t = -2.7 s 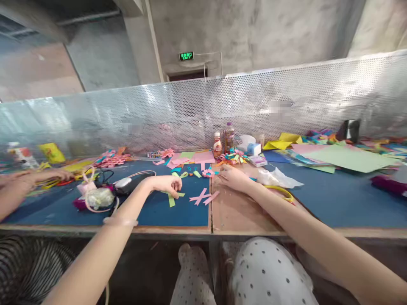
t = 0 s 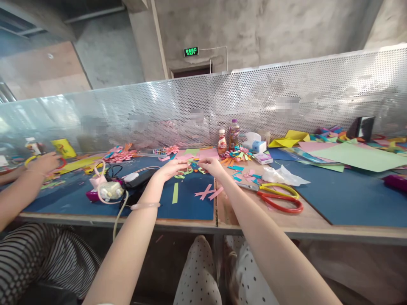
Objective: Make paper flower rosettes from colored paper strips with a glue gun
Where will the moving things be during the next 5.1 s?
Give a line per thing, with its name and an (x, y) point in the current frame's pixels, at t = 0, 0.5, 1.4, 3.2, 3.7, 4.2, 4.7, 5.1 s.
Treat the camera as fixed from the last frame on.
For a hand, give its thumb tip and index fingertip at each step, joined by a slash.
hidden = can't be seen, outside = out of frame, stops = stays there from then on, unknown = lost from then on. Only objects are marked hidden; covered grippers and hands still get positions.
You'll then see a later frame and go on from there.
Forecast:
yellow hot glue gun: hidden hidden hidden hidden (153, 149) (158, 154) (158, 161) (180, 150)
light green paper strip: (191, 160) (191, 163) (169, 185) (202, 157) (195, 175) (189, 183) stops
left hand: (191, 166)/(192, 164) (154, 155)/(145, 151) unknown
right hand: (198, 164)/(198, 165) (200, 162)/(201, 162) (189, 179)/(185, 180) (216, 159)/(217, 163) (208, 173)/(209, 173) (180, 157)/(178, 160) (165, 169)/(163, 172) (191, 152)/(193, 164)

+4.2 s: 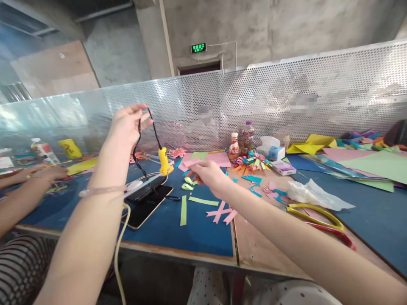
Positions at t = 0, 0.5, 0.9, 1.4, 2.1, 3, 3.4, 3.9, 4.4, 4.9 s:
yellow hot glue gun: (165, 162) (166, 173) (192, 163) (206, 186) (238, 189) (255, 191) (256, 205) (253, 206) (244, 215) (240, 209)
light green paper strip: (203, 201) (203, 201) (203, 201) (203, 201) (203, 201) (203, 201) (203, 201) (198, 210) (197, 214) (195, 213)
light green paper strip: (184, 210) (184, 210) (184, 210) (184, 210) (184, 210) (184, 210) (190, 218) (185, 232) (184, 240) (186, 238)
left hand: (144, 112)/(145, 107) (119, 142)/(115, 136) (142, 200)/(153, 202) (209, 208)/(213, 216) (220, 206)/(225, 221) (181, 206)/(190, 190) (193, 212)/(199, 203) (189, 237)/(195, 217) (194, 234)/(193, 223) (192, 230)/(196, 217)
right hand: (190, 169)/(189, 172) (173, 181)/(171, 186) (205, 166)/(208, 180) (227, 187)/(231, 190) (229, 190)/(223, 189) (243, 195)/(237, 205) (246, 204)/(240, 215) (244, 209)/(237, 224) (236, 220)/(248, 263) (232, 217)/(248, 249)

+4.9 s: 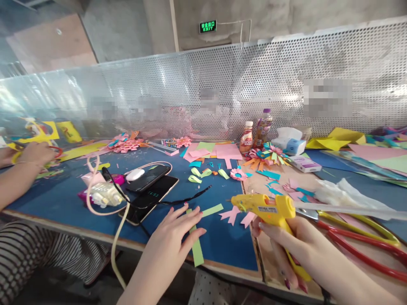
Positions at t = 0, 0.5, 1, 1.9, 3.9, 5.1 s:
yellow hot glue gun: (270, 211) (254, 211) (254, 211) (255, 211) (245, 208) (222, 195)
light green paper strip: (207, 212) (198, 210) (195, 208) (196, 208) (192, 211) (193, 215)
left hand: (202, 231)/(205, 214) (198, 232)/(200, 221) stops
right hand: (258, 221)/(283, 267) (244, 222)/(255, 240) (243, 222)/(255, 240) (245, 223)/(260, 241) (241, 221)/(257, 227) (231, 210)/(240, 208)

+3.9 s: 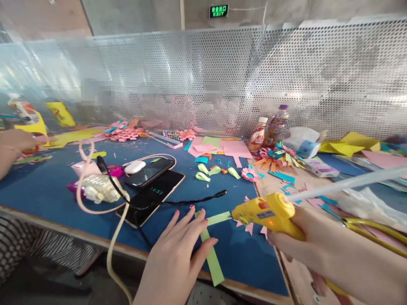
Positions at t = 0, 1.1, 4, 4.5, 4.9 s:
yellow hot glue gun: (270, 215) (242, 197) hidden hidden hidden
light green paper strip: (214, 219) (213, 220) (210, 222) (195, 215) (208, 249)
right hand: (265, 232)/(286, 241) (259, 220)/(271, 218) (241, 228)/(238, 231) (205, 229)/(206, 225) (226, 252)/(224, 248)

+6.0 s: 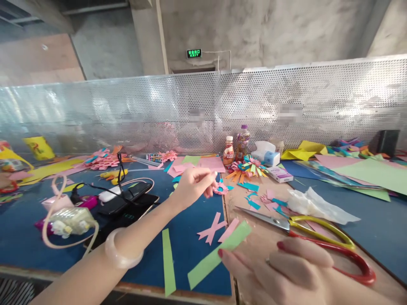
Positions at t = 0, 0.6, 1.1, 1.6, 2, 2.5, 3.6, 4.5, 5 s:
light green paper strip: (219, 254) (231, 221) (232, 220) (236, 206) (235, 192) (236, 193) (237, 191) (241, 202) (240, 204)
left hand: (216, 174)/(217, 187) (237, 209)/(231, 212) (241, 210)/(233, 211) (240, 198)/(232, 199) (233, 191)/(232, 190) (233, 193)/(233, 191) (236, 194)/(234, 191) (240, 209)/(240, 201) (238, 210)/(242, 202)
right hand: (241, 250)/(224, 254) (247, 226)/(237, 226) (250, 223)/(236, 224) (243, 215)/(241, 215) (243, 199)/(243, 211) (240, 197)/(240, 209) (241, 195)/(241, 208) (254, 203)/(251, 197) (252, 207)/(251, 203)

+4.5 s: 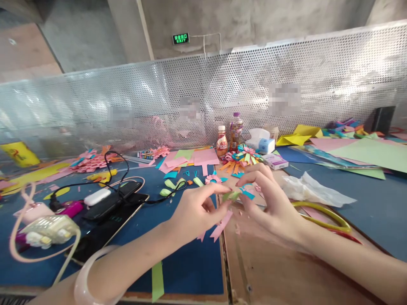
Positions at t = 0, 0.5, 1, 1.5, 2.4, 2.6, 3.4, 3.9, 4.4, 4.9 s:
left hand: (230, 204)/(230, 195) (228, 205)/(232, 196) (228, 204)/(233, 196) (228, 205)/(225, 194) (225, 199)/(227, 201) (224, 200)/(227, 200) (224, 198)/(227, 200) (224, 198)/(227, 199) stops
right hand: (244, 196)/(241, 191) (243, 200)/(241, 197) (244, 201)/(241, 199) (247, 196)/(245, 196) (247, 194)/(245, 192) stops

